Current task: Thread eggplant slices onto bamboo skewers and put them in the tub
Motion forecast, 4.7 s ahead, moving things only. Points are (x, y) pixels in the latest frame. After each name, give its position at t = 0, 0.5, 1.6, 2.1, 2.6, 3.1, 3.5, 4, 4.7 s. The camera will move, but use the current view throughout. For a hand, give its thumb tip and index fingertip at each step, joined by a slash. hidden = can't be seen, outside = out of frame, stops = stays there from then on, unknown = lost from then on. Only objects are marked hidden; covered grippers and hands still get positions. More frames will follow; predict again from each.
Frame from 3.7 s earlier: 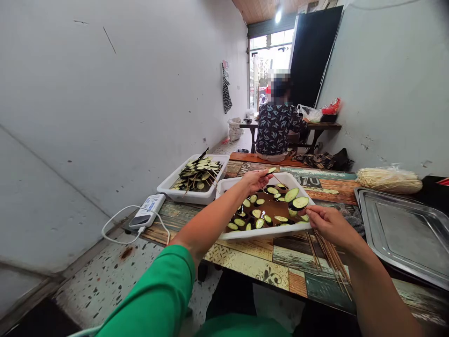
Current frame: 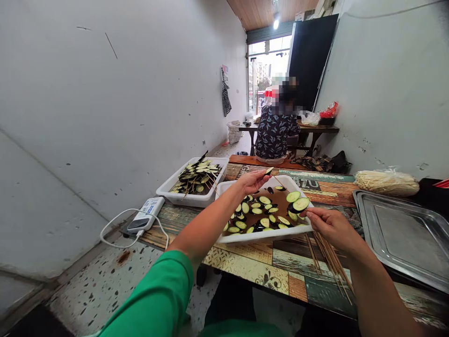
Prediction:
small eggplant slice: (269, 170) (272, 174) (280, 177) (265, 167) (268, 170) (271, 171) (275, 174) (292, 184) (294, 184)
left hand: (265, 171)/(267, 171) (268, 175)/(269, 174) (279, 180)/(279, 180) (262, 169)/(264, 170) (265, 172)/(266, 172) (268, 173)/(268, 173) (273, 176)/(270, 177) (283, 186)/(281, 188) (277, 193)/(273, 191)

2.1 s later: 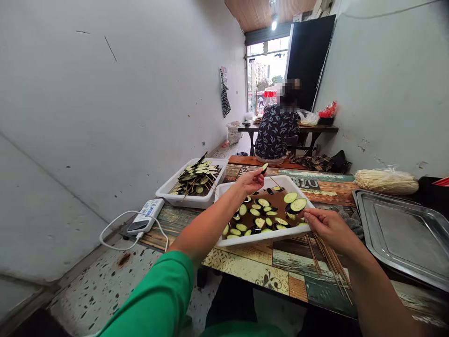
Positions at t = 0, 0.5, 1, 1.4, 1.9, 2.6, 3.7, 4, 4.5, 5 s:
small eggplant slice: (265, 168) (267, 170) (270, 172) (274, 174) (292, 184) (293, 184) (285, 192) stops
left hand: (262, 170)/(263, 171) (264, 172)/(265, 173) (267, 174)/(267, 173) (272, 177)/(270, 177) (282, 186)/(281, 189) (276, 194)/(272, 191) (265, 173)/(262, 173) stops

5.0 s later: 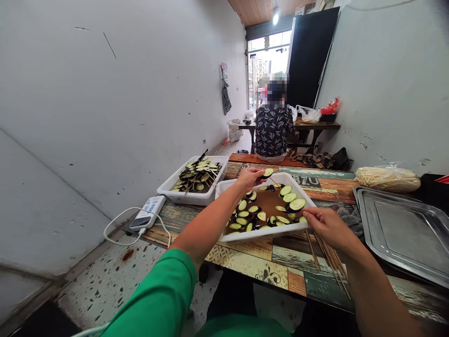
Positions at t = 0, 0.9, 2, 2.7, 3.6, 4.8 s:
bamboo skewer with eggplant slices: (291, 199) (291, 196) (291, 196) (290, 195) (301, 186) (303, 186)
small eggplant slice: (286, 190) (285, 187) (286, 187) (285, 186) (297, 177) (300, 177)
eggplant slice: (268, 172) (273, 175) (271, 173) (279, 180) (292, 171) (295, 171)
left hand: (267, 170)/(264, 171) (272, 172)/(269, 173) (270, 171)/(267, 172) (283, 178)/(279, 179) (266, 211)/(268, 203) (283, 200)/(285, 197)
right hand: (303, 213)/(296, 220) (302, 211)/(296, 217) (302, 211)/(296, 217) (302, 210)/(298, 218) (309, 203)/(302, 206) (310, 202)/(302, 205)

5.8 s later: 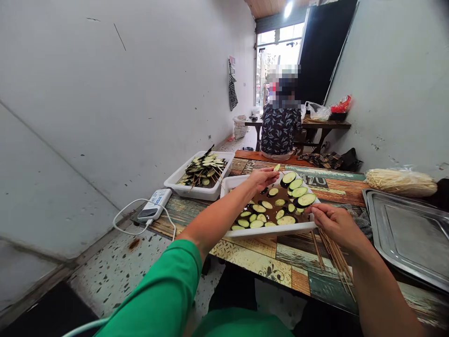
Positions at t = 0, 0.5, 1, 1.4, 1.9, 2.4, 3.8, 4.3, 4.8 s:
bamboo skewer with eggplant slices: (300, 193) (299, 195) (300, 195) (300, 196) (300, 195) (301, 195) (285, 166) (213, 156) hidden
small eggplant slice: (295, 184) (295, 185) (295, 186) (295, 186) (296, 187) (296, 187) (279, 161) hidden hidden
eggplant slice: (288, 178) (287, 180) (288, 180) (288, 181) (288, 180) (289, 180) (275, 157) hidden hidden
small eggplant slice: (276, 168) (278, 168) (279, 168) (279, 168) (279, 166) (281, 167) (271, 152) hidden hidden
left hand: (278, 173)/(277, 169) (274, 170)/(276, 169) (276, 170)/(276, 168) (276, 169)/(276, 168) (276, 169)/(277, 167) (278, 169)/(279, 168) (283, 188)/(280, 190) unknown
right hand: (310, 209)/(307, 218) (310, 210)/(306, 218) (310, 210)/(304, 217) (311, 211)/(309, 222) (311, 211)/(304, 218) (310, 211)/(303, 217) (307, 196)/(303, 197) (221, 164)/(225, 163) (271, 157)/(272, 166)

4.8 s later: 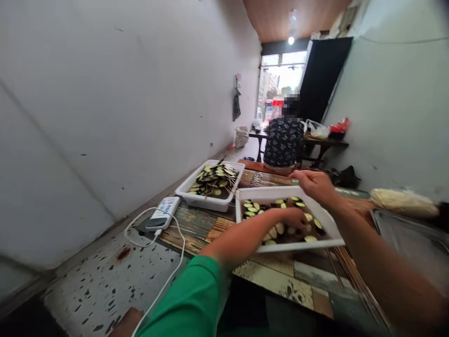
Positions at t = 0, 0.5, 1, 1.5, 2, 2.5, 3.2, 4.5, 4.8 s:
bamboo skewer: hidden hidden (335, 215) (317, 212) (316, 212) (318, 211) (320, 213) (328, 204) (324, 214)
eggplant slice: hidden hidden hidden (292, 184) (296, 185) (296, 184) (299, 185) (332, 204) (326, 215)
right hand: (294, 174)/(291, 182) (355, 249)/(356, 251) (350, 223)/(340, 217) (338, 232)/(323, 224) (337, 232)/(323, 223) (340, 233)/(325, 223) (340, 233)/(324, 223) (340, 224)/(329, 219) (339, 230)/(328, 230)

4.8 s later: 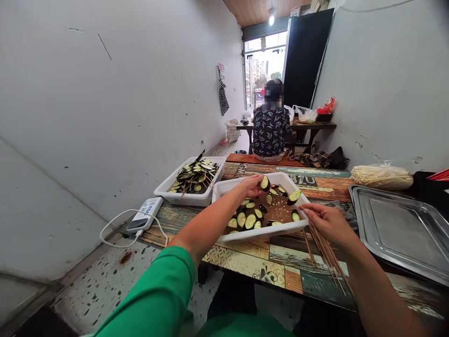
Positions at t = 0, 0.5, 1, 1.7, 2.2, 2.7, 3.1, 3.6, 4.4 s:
bamboo skewer: (292, 196) (291, 196) (290, 195) (290, 196) (290, 196) (290, 195) (291, 193) (292, 188) (299, 180)
eggplant slice: (294, 197) (293, 198) (292, 197) (293, 198) (293, 197) (292, 196) (293, 195) (295, 190) (301, 178)
large eggplant slice: (265, 183) (263, 177) (267, 174) (269, 174) (273, 175) (274, 176) (279, 180) (281, 173) (294, 171)
left hand: (265, 175)/(266, 177) (268, 178)/(264, 175) (265, 174)/(265, 173) (267, 174)/(268, 173) (271, 176)/(271, 175) (272, 176)/(274, 176) (280, 179)/(283, 179) (278, 165)/(279, 169) unknown
right hand: (304, 209)/(298, 210) (303, 211)/(296, 212) (302, 211)/(295, 210) (302, 212)/(296, 210) (302, 210)/(295, 208) (300, 210)/(294, 207) (299, 208)/(294, 206) (301, 207)/(294, 207) (312, 201)/(304, 202)

